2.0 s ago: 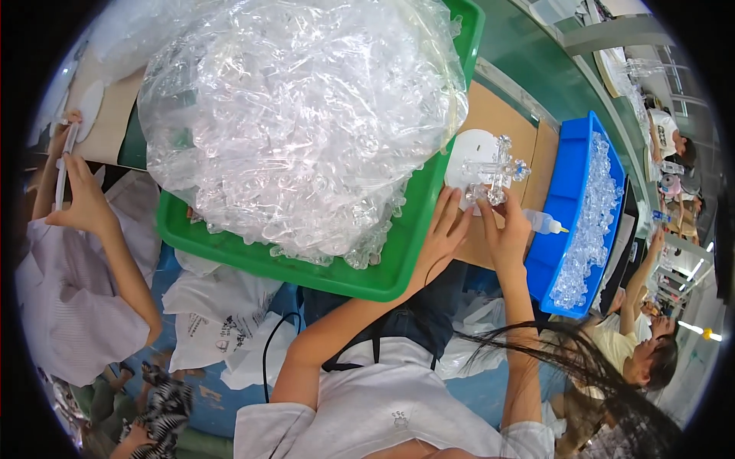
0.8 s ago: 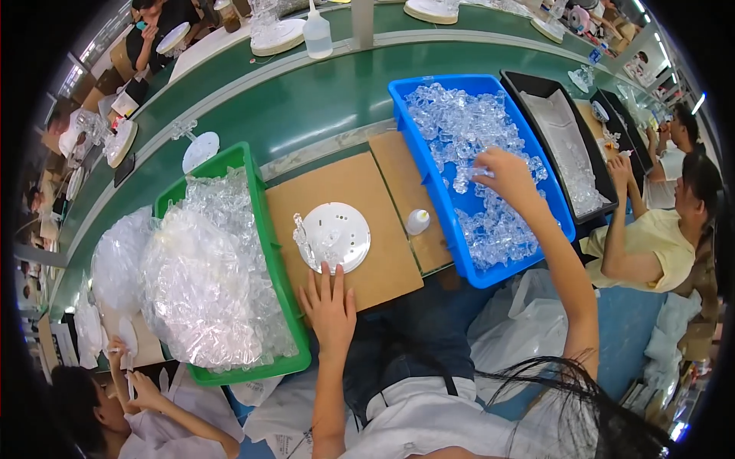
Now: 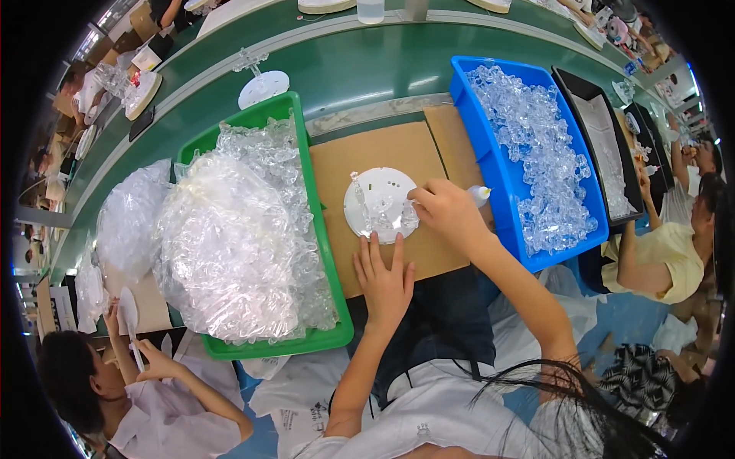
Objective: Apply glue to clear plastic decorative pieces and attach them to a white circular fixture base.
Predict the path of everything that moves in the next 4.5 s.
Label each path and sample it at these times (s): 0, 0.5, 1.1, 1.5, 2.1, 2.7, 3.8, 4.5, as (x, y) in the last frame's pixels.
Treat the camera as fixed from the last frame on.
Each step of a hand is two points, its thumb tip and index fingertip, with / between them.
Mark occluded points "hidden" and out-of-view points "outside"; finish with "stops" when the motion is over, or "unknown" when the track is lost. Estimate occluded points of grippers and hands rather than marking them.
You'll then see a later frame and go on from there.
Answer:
white round base with clear cross: (381, 205) (381, 205) (384, 203) (387, 204) (387, 204) (387, 204) (382, 202) (405, 196)
white round base with clear cross: (264, 90) (264, 90) (264, 90) (264, 90) (381, 122) stops
small glue bottle with yellow nozzle: (478, 196) (478, 196) (478, 196) (478, 196) (478, 196) (471, 199) (435, 246) (457, 226)
tall clear plastic figurine: (380, 217) (380, 217) (380, 217) (380, 217) (380, 217) (380, 217) (379, 210) (409, 205)
small clear plastic ornament: (409, 213) (405, 211) (408, 207) (408, 212) (408, 212) (408, 212) (404, 202) (424, 185)
left hand: (409, 263)/(399, 234) (411, 260)/(402, 234) (423, 253)/(409, 224) (428, 259)/(412, 228) (420, 259)/(408, 229) (412, 256)/(401, 226) (415, 255)/(400, 224) (435, 256)/(428, 233)
right hand: (422, 205)/(416, 199) (412, 201)/(409, 193) (415, 206)/(411, 195) (346, 31)/(343, 8) (383, 88)/(375, 78) (458, 212)/(483, 191) (430, 256)/(437, 233) (448, 238)/(456, 218)

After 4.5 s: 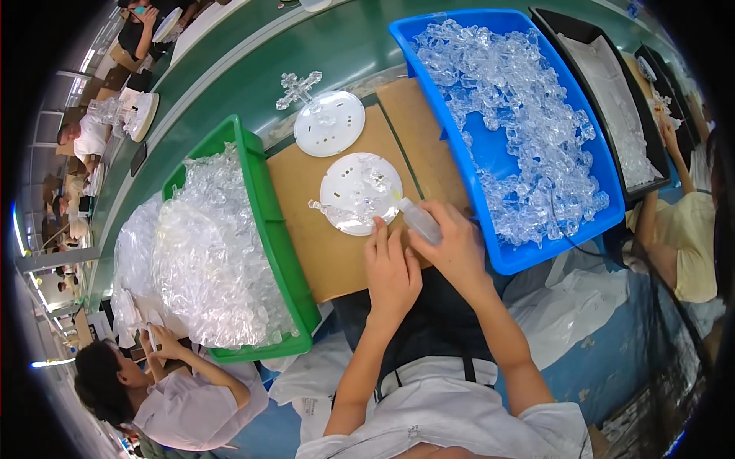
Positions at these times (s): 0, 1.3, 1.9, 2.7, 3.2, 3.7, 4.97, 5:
white round base with clear cross: (361, 194) (361, 193) (362, 192) (354, 208) (359, 207) (338, 210) (341, 30) (341, 30)
white round base with clear cross: (330, 124) (330, 124) (330, 124) (330, 124) (330, 124) (330, 124) (310, 128) (306, 127)
small glue bottle with yellow nozzle: (420, 220) (421, 248) (411, 253) (431, 167) (425, 170) stops
tall clear plastic figurine: (359, 205) (364, 201) (366, 201) (362, 218) (367, 219) hidden hidden hidden
small clear plastic ornament: (377, 179) (374, 176) (375, 177) (369, 192) (371, 187) hidden hidden hidden
left hand: (407, 252)/(397, 228) (385, 247)/(372, 217) (378, 250)/(360, 223) unknown
right hand: (415, 232)/(424, 208) (416, 257)/(424, 235) (408, 260)/(416, 237) (425, 186)/(451, 158) (374, 188)/(367, 168) (330, 232)/(335, 202) (322, 97)/(307, 91) (324, 98)/(309, 93)

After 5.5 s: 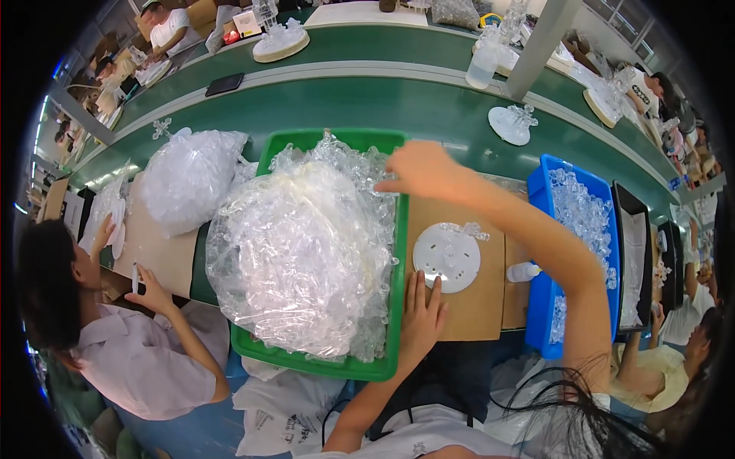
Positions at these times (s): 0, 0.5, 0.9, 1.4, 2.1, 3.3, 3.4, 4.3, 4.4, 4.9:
white round base with clear cross: (447, 257) (442, 266) (442, 266) (448, 282) (460, 295) (455, 306) (452, 307) (447, 300) (445, 303) (462, 299)
tall clear plastic figurine: (380, 181) (454, 254) (445, 294) (455, 272) (474, 275) (476, 282) (474, 282) (462, 282) (463, 281) (471, 283)
left hand: (445, 306)/(437, 279) (438, 305)/(433, 284) (438, 309)/(432, 285) (451, 320)/(445, 299) (456, 327)/(458, 303) (450, 322)/(451, 307) (446, 322)/(448, 306) (446, 324)/(444, 307) (445, 324)/(445, 307) (468, 335)/(467, 318)
right hand: (384, 193)/(396, 174) (457, 260)/(447, 247) (457, 307)/(449, 293) (456, 280)/(465, 262) (467, 284)/(478, 268) (466, 286)/(481, 271) (461, 288)/(477, 273) (455, 284)/(464, 269) stops

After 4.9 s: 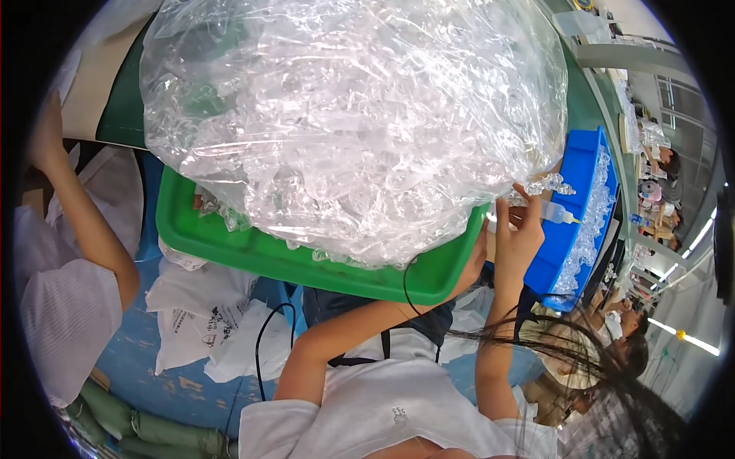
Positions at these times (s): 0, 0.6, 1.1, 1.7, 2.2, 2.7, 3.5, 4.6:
white round base with clear cross: (494, 212) (499, 199) (495, 207) (498, 206) (501, 206) (497, 215) (496, 183) (482, 183)
white round base with clear cross: hidden hidden hidden hidden hidden hidden (567, 50) (541, 111)
tall clear plastic figurine: (511, 200) (507, 202) (505, 202) (505, 194) (509, 204) (510, 202) (487, 189) (455, 168)
right hand: (499, 197)/(513, 184) (510, 201)/(518, 188) (502, 196)/(515, 185) (498, 197)/(512, 184) (513, 206)/(521, 192) (502, 199)/(518, 189) (492, 209)/(512, 187) (536, 70)/(535, 53)

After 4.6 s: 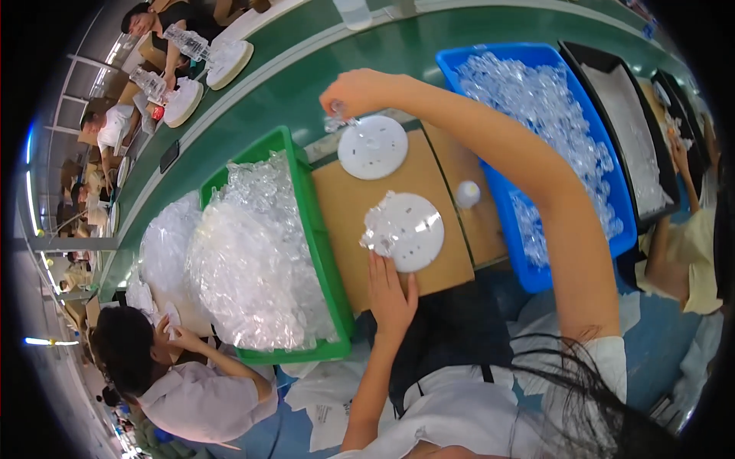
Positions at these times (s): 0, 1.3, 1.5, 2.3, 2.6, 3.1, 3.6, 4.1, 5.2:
white round base with clear cross: (408, 232) (402, 235) (402, 235) (438, 246) (441, 244) (446, 245) (441, 242) stops
tall clear plastic figurine: (385, 239) (366, 252) (367, 258) (469, 252) (463, 254) (454, 251) (451, 251) (448, 252) (432, 258)
left hand: (410, 276)/(386, 253) (376, 255)/(362, 253) (376, 261)/(360, 254) (433, 298)/(422, 274) (434, 301)/(428, 274) (438, 296)/(431, 271) stops
right hand: (347, 121)/(333, 113) (408, 299)/(403, 273) (385, 278)/(385, 252) (463, 264)/(467, 247) (458, 263)/(466, 249) (451, 260)/(460, 250) (448, 262)/(462, 245) (454, 255)/(464, 246) (446, 261)/(457, 247)

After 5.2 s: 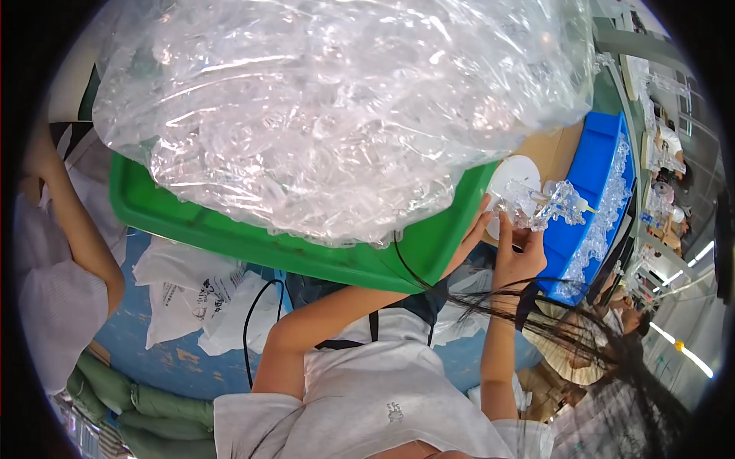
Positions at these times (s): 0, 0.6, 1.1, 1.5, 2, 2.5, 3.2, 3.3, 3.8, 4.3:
white round base with clear cross: (512, 197) (501, 164) (492, 157) stops
small glue bottle with yellow nozzle: (566, 198) (566, 198) (566, 198) (566, 198) (566, 198) (566, 198) (566, 198) (569, 187) (514, 240) (504, 237)
tall clear plastic figurine: (519, 213) (510, 190) (527, 186) stops
small clear plastic ornament: hidden hidden (554, 230) (588, 234) (495, 180) (488, 174) stops
left hand: (466, 235)/(483, 212) (454, 232)/(468, 192) (432, 206)/(442, 171) (424, 200)/(442, 170) (446, 232)/(470, 206) (448, 222)/(474, 196) (450, 223)/(470, 190) stops
right hand: (501, 216)/(516, 213) (484, 202)/(496, 196) (547, 242)/(554, 224) (583, 248)/(594, 234) (507, 183)/(508, 179) (509, 168)/(498, 173) (540, 209)/(559, 209) (541, 185)/(566, 190) (496, 239)/(518, 225) (482, 241)/(507, 223)

